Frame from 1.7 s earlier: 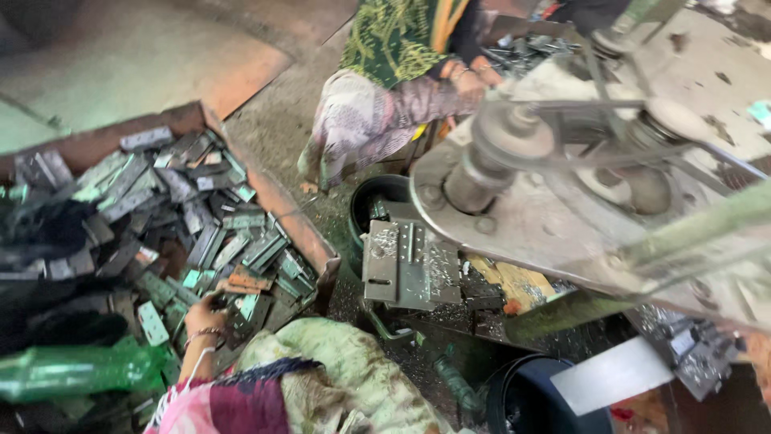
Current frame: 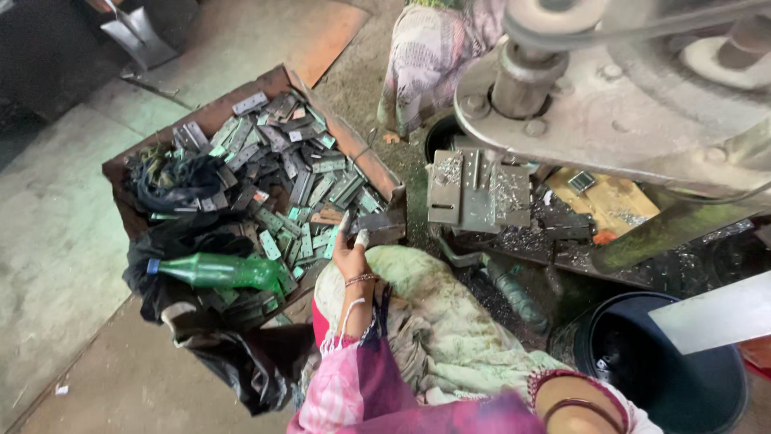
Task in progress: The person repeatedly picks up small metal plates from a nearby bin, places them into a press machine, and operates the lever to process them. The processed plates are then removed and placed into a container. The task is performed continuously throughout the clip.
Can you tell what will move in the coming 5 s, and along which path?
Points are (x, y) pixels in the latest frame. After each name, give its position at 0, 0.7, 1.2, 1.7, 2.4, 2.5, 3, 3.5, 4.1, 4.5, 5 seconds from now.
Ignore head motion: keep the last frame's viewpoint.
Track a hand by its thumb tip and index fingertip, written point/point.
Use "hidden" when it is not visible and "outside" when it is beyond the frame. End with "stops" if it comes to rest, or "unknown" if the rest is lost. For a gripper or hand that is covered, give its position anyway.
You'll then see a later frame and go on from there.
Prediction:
green-handled press lever: (516, 298) (516, 298) (516, 298) (511, 290) (500, 285) (499, 293) (499, 292) (498, 297) (502, 294) (496, 305) (494, 311)
steel hinge plate: (379, 225) (381, 227) (379, 226) (476, 219) (475, 205) (476, 204) (476, 201) (477, 201) (479, 190) (479, 183) (479, 176)
left hand: (367, 233)/(350, 212) (368, 232)/(352, 214) (366, 232)/(353, 212) (466, 245)/(484, 232) (478, 235)/(477, 216) (479, 233)/(478, 214) (479, 235)/(477, 218) (471, 229)/(472, 214) (472, 213)/(470, 207) (474, 207)/(470, 201) (475, 198)/(473, 192)

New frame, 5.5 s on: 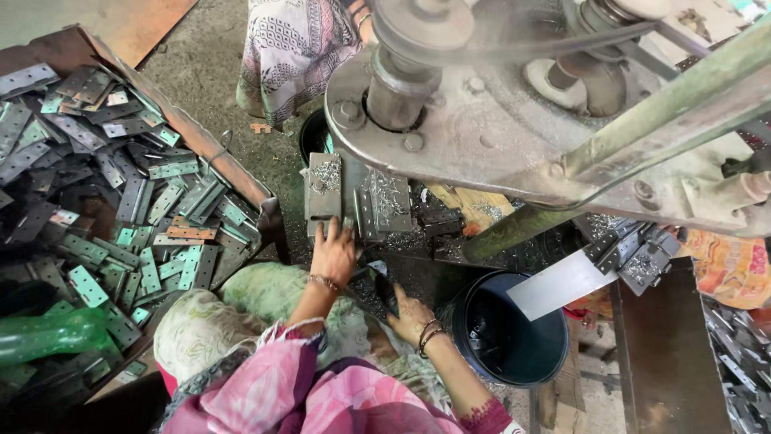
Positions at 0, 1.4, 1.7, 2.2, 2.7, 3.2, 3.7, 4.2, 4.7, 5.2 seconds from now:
green-handled press lever: (385, 293) (388, 288) (386, 308) (386, 309) (386, 309) (386, 309) (409, 290) (418, 286) (420, 289) (407, 287)
steel hinge plate: (358, 212) (357, 211) (358, 202) (358, 189) (357, 181) (357, 173) stops
left hand: (357, 247)/(351, 234) (363, 240)/(356, 226) (366, 233)/(357, 223) (358, 221)/(355, 212) (357, 213)/(353, 208) (357, 207)/(354, 199) (302, 206)/(297, 193) (221, 272)/(211, 263) (226, 274)/(204, 264) (208, 260)/(184, 254)
right hand: (389, 316)/(398, 281) (385, 291)/(391, 260) (385, 320)/(396, 287) (388, 324)/(398, 289) (387, 322)/(396, 289) (390, 323)/(399, 291) (410, 309)/(414, 274) (420, 301)/(422, 267) (418, 303)/(421, 269) (409, 306)/(413, 272)

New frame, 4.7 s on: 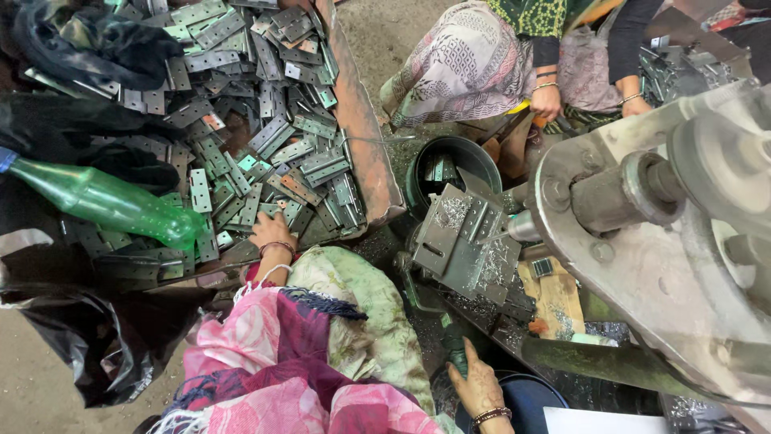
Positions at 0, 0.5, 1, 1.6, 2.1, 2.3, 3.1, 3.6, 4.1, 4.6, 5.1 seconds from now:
green-handled press lever: (457, 352) (444, 343) (431, 339) (426, 336) (427, 340) (428, 339) (426, 336) (426, 336) (433, 330) (409, 351) (410, 351)
steel hinge plate: (272, 213) (282, 212) (453, 255) (443, 255) (443, 245) (446, 247) (443, 252) (442, 253) (446, 246) (448, 241) (454, 233)
left hand: (292, 234)/(280, 214) (287, 214)/(271, 197) (436, 275)/(443, 264) (432, 291)/(443, 267) (429, 278)/(438, 258) (432, 280)/(443, 258) (421, 287)/(429, 268) (420, 290)/(424, 276) (426, 280)/(428, 266) (430, 271)/(432, 259) (435, 257)/(442, 243)
right hand: (450, 365)/(468, 334) (440, 363)/(458, 332) (427, 357)/(448, 329) (422, 359)/(443, 329) (423, 364)/(446, 333) (424, 368)/(448, 336) (426, 313)/(446, 277) (425, 319)/(446, 281) (428, 338)/(455, 295) (403, 367)/(435, 341) (401, 369)/(430, 343)

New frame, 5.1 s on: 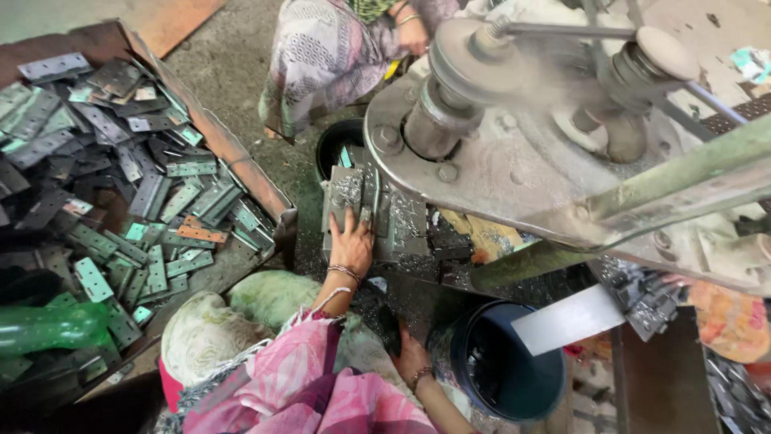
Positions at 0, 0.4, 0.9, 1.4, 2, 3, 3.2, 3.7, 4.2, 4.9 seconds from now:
green-handled press lever: (389, 330) (400, 314) (396, 322) (388, 331) (391, 312) (409, 330) (409, 330) (388, 329) stops
steel hinge plate: (375, 209) (376, 202) (376, 198) (377, 190) (372, 246) (378, 242) (371, 233) (373, 217) (375, 208) (374, 198)
left hand: (367, 238)/(369, 222) (370, 231)/(367, 223) (371, 224)/(368, 215) (372, 216)/(368, 207) (361, 280)/(359, 262) (362, 251)/(355, 227) (370, 263)/(364, 246) (373, 250)/(366, 244) (374, 238)/(369, 234) (370, 233)/(365, 228)
right hand: (387, 350)/(403, 315) (404, 340)/(410, 302) (401, 347)/(410, 309) (387, 347)/(399, 313) (393, 335)/(405, 298) (398, 258)/(400, 250) (384, 267)/(380, 251) (389, 347)/(404, 312) stops

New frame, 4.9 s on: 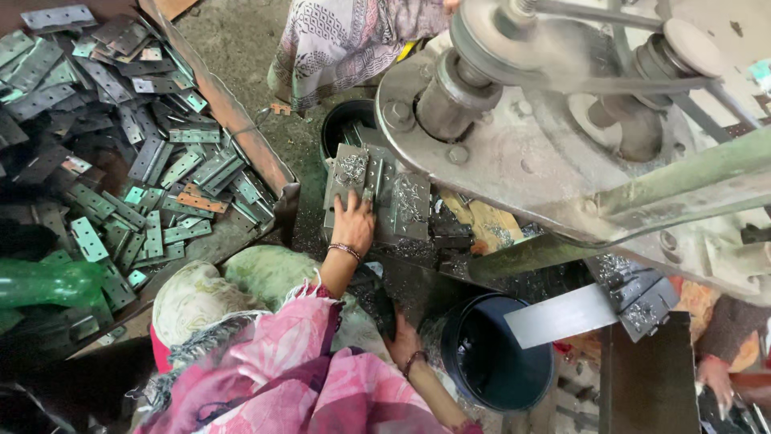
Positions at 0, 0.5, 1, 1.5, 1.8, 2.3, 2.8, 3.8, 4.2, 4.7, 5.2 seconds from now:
green-handled press lever: (384, 316) (387, 314) (383, 315) (403, 296) (406, 292) (418, 299) (410, 297) (392, 293) (394, 296) (395, 294) (381, 311)
steel hinge plate: (378, 180) (380, 172) (385, 171) (380, 171) (380, 171) (380, 171) (380, 171) (380, 171) (380, 171) (377, 170) (380, 162)
steel hinge plate: hidden hidden hidden hidden hidden hidden (215, 209) (249, 201) (373, 215) (372, 207) (377, 198)
left hand: (371, 215)/(366, 210) (374, 207)/(370, 201) (375, 204)/(372, 196) (296, 194)/(293, 184) (218, 237)/(211, 230) (226, 207)/(205, 184) (227, 222)/(222, 206) (236, 198)/(218, 177) (375, 248)/(385, 235) (371, 241)/(376, 219) (376, 233)/(381, 214)
right hand: (383, 330)/(399, 297) (386, 330)/(401, 296) (382, 326)/(399, 292) (410, 314)/(420, 278) (415, 305)/(424, 271) (434, 319)/(437, 284) (430, 320)/(434, 284) (404, 314)/(411, 279) (393, 313)/(404, 279) (390, 315)/(403, 279) (380, 326)/(395, 293)

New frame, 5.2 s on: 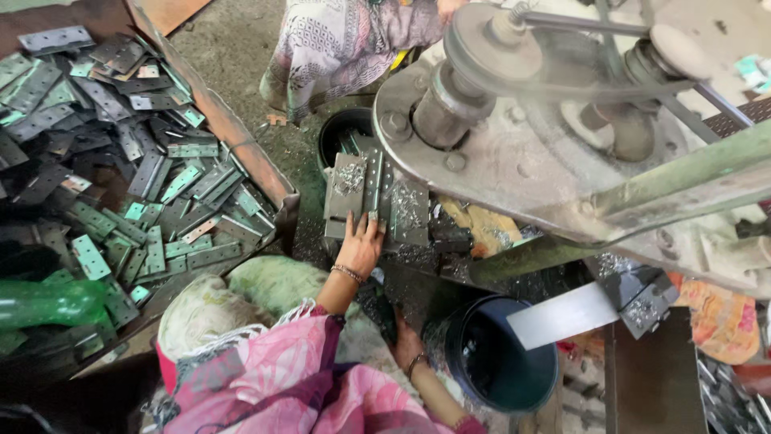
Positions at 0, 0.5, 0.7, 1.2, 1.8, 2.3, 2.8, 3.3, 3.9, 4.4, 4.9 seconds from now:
green-handled press lever: (384, 318) (383, 318) (389, 315) (382, 316) (382, 319) (400, 310) (419, 318) (419, 318) (397, 312) stops
steel hinge plate: (376, 205) (378, 195) (378, 191) (378, 187) (379, 175) (372, 229) (377, 248) (372, 224) (374, 208) (377, 202) (379, 193)
left hand: (376, 241)/(380, 221) (370, 227)/(371, 211) (371, 225)/(370, 211) (373, 216)/(369, 210) (373, 204)/(373, 195) (366, 263)/(363, 247) (369, 261)/(368, 251) (364, 235)/(356, 211) (376, 239)/(371, 231) (374, 232)/(373, 216) (373, 223)/(370, 207)
right hand: (384, 333)/(397, 299) (384, 338)/(401, 303) (392, 336)/(405, 298) (386, 335)/(402, 304) (384, 336)/(397, 304) (391, 326)/(403, 291) (404, 287)/(415, 265) (392, 250)/(382, 236) (397, 339)/(409, 297) stops

